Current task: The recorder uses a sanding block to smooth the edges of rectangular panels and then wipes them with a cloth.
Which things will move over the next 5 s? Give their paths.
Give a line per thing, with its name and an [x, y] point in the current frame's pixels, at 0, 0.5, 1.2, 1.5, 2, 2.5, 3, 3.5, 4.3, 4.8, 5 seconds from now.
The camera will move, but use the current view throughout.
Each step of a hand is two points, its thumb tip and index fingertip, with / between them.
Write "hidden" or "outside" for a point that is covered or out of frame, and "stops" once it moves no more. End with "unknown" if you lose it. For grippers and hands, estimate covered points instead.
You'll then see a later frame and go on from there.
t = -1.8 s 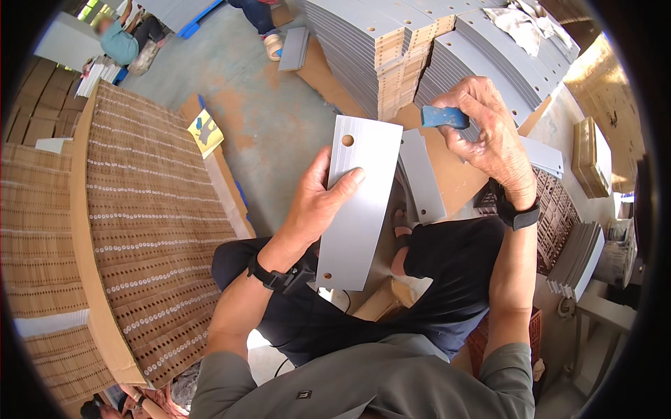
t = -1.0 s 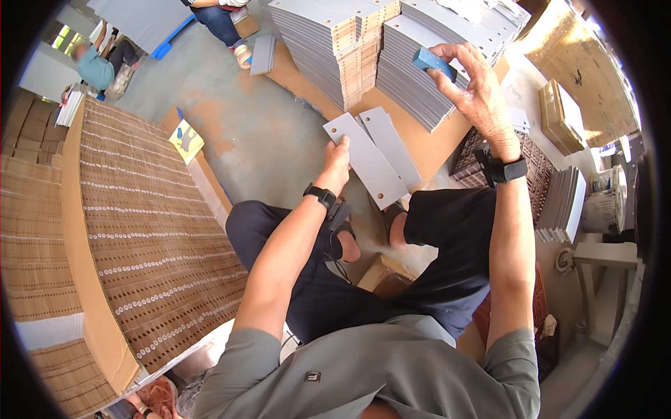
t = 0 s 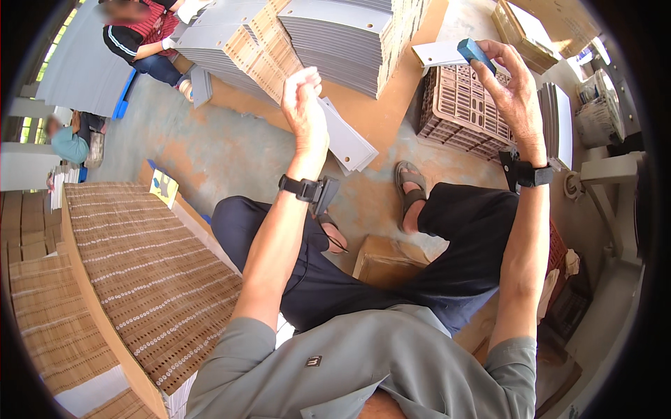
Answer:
blue sanding block: [476, 56] [574, 139] [552, 231] [536, 226] [545, 214] stops
gray rectangular panel: [564, 126] [564, 126] [564, 126] [564, 126] [564, 126] [564, 126] [564, 126] [562, 126] [517, 113] [520, 111] [525, 115]
white cloth: [547, 293] [547, 293] [547, 293] [547, 293] [547, 293] [547, 293] [547, 293] [547, 293] [547, 293] [551, 294] [604, 277]
left hand: [307, 82]/[311, 72] outside [480, 123]/[500, 131] [493, 143]/[507, 153] [493, 150]/[501, 161] [489, 167]/[502, 175] [423, 60]/[414, 47] [495, 127]/[493, 109] [518, 79]/[537, 109] [511, 74]/[541, 108] [515, 78]/[546, 118]
right hand: [477, 64]/[480, 47] [576, 144]/[577, 135] [548, 239]/[554, 230] [536, 233]/[538, 220] [545, 225]/[540, 215] [548, 232]/[548, 216] [523, 259]/[527, 244] [544, 154]/[572, 163] [541, 210]/[560, 206] [557, 296]/[561, 294] [594, 286]/[603, 276]

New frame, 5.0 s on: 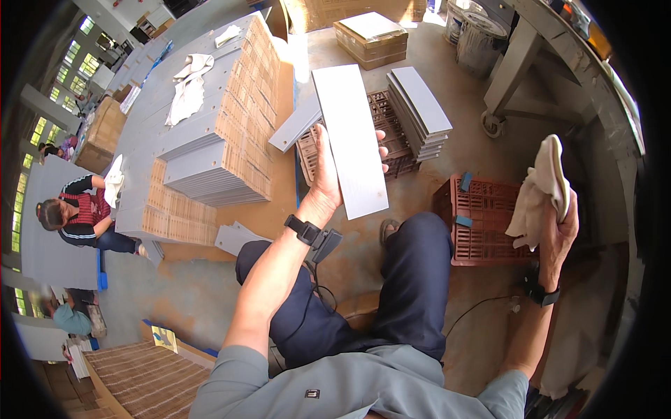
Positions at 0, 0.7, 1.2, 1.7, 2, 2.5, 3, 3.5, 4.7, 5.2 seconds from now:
gray rectangular panel: [351, 139] [312, 141] [275, 153] [300, 164] [332, 201] [280, 191] [301, 211] [271, 191] [313, 200] [341, 209]
white cloth: [539, 194] [324, 199] [374, 201] [286, 217] [353, 122] [260, 235] [344, 134] [266, 233] [344, 146] [344, 146]
left hand: [314, 124]/[370, 123] [264, 139]/[319, 129] [229, 154]/[283, 133] [258, 165]/[309, 154] [301, 187]/[344, 190] [285, 192]/[301, 182] [296, 207]/[339, 194] [257, 189]/[280, 170] [282, 181]/[325, 176] [313, 190]/[360, 200]
right hand: [546, 203]/[549, 185] [337, 196]/[317, 183] [386, 182]/[380, 163] [314, 217]/[296, 201] [353, 91]/[358, 77] [293, 236]/[271, 222] [347, 101]/[352, 94] [280, 241]/[267, 226] [487, 179]/[478, 169] [475, 188]/[466, 176]

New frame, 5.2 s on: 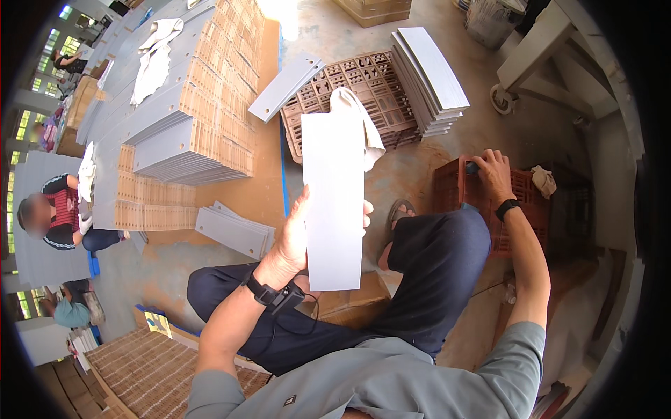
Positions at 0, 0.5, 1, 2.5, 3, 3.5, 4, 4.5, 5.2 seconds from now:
blue sanding block: [473, 167] [469, 79] [296, 123] [289, 153] [285, 153] [287, 160] [289, 157] [284, 164] [282, 164]
gray rectangular panel: [334, 200] [331, 217] [317, 255] hidden [318, 260] stops
left hand: [299, 181]/[357, 191] [285, 199]/[354, 205] [276, 237]/[349, 250] unknown
right hand: [483, 170]/[475, 157] [474, 80]/[453, 73] [370, 91]/[347, 105] [334, 175]/[318, 138] [331, 176]/[313, 140] [333, 179]/[316, 140] [336, 181]/[316, 143] stops

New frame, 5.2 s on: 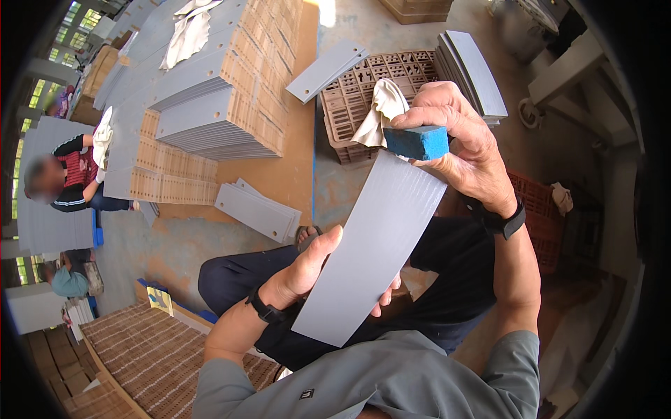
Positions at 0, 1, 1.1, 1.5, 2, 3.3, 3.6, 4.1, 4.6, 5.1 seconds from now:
blue sanding block: [416, 142] [398, 128] [395, 116] [437, 95] [451, 79] [364, 208] [355, 205] [358, 199] [374, 188] [367, 194]
gray rectangular panel: [371, 247] [373, 246] [373, 246] [373, 245] [337, 217] [177, 212] [178, 210] [182, 212] [185, 209] [191, 209]
left hand: [335, 220]/[400, 255] [339, 221]/[399, 254] [337, 220]/[398, 254] [337, 219]/[398, 254] [292, 177]/[370, 191] [148, 189]/[188, 134] [148, 192]/[185, 138] [147, 192]/[181, 149] stops
right hand: [410, 174]/[396, 127] [414, 138]/[388, 117] [413, 125]/[391, 100] [433, 118]/[441, 81] [454, 95]/[450, 68] [351, 229]/[382, 199] [344, 221]/[375, 197] [343, 216]/[377, 194] [353, 207]/[394, 183] [348, 209]/[389, 189]

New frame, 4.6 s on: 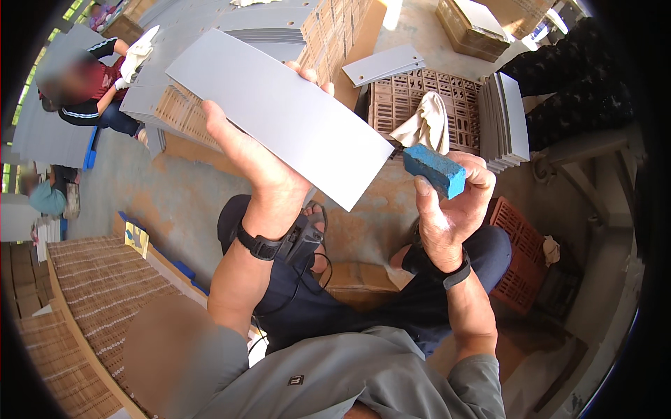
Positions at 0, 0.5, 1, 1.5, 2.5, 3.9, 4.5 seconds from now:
blue sanding block: [434, 171] [440, 174] [471, 166] [470, 177] [457, 180] [541, 255] [530, 255]
gray rectangular panel: [281, 115] [286, 118] [290, 116] [260, 95] [244, 111] [264, 165] [264, 165]
left hand: [214, 95]/[277, 68] [215, 94]/[279, 69] [221, 90]/[283, 67] [216, 75]/[229, 73] [224, 102]/[224, 90] [343, 155]/[337, 137] [388, 176]/[387, 155]
right hand: [408, 182]/[454, 171] [405, 183]/[451, 174] [430, 170]/[475, 163] [441, 166]/[476, 158] [451, 168]/[478, 156] [527, 250]/[531, 252] [513, 241]/[522, 242]

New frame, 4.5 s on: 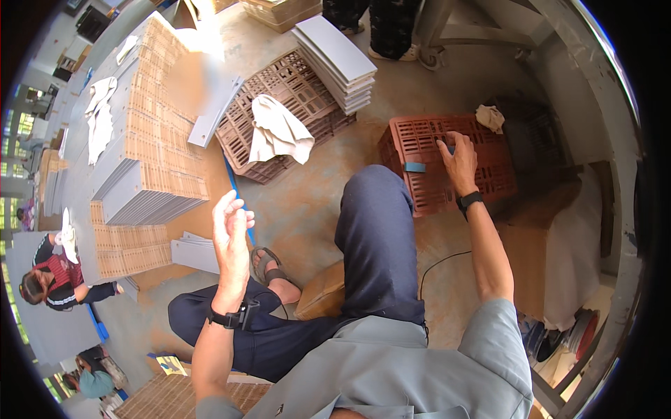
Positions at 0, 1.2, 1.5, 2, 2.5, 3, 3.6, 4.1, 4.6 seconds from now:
white cloth: [279, 131] [274, 155] [277, 175] [310, 172] [300, 155] [303, 156] [347, 164] [344, 109] [367, 79]
gray rectangular panel: [337, 47] [337, 47] [337, 47] [337, 47] [337, 47] [337, 47] [329, 49] [319, 76] [282, 168]
left hand: [239, 209]/[234, 191] [244, 147]/[208, 136] [235, 141]/[246, 132] [287, 137]/[298, 125] [275, 146]/[291, 134] [271, 121]/[276, 119] [344, 69]/[315, 77] [310, 111]/[309, 108] [264, 226]/[264, 211]
right hand: [438, 143]/[448, 136] [268, 97]/[267, 105] [260, 158]/[254, 135] [312, 132]/[297, 129] [289, 143]/[286, 123] [319, 165]/[310, 143] [368, 176]/[357, 159] [355, 134]/[348, 105] [370, 62]/[371, 55]

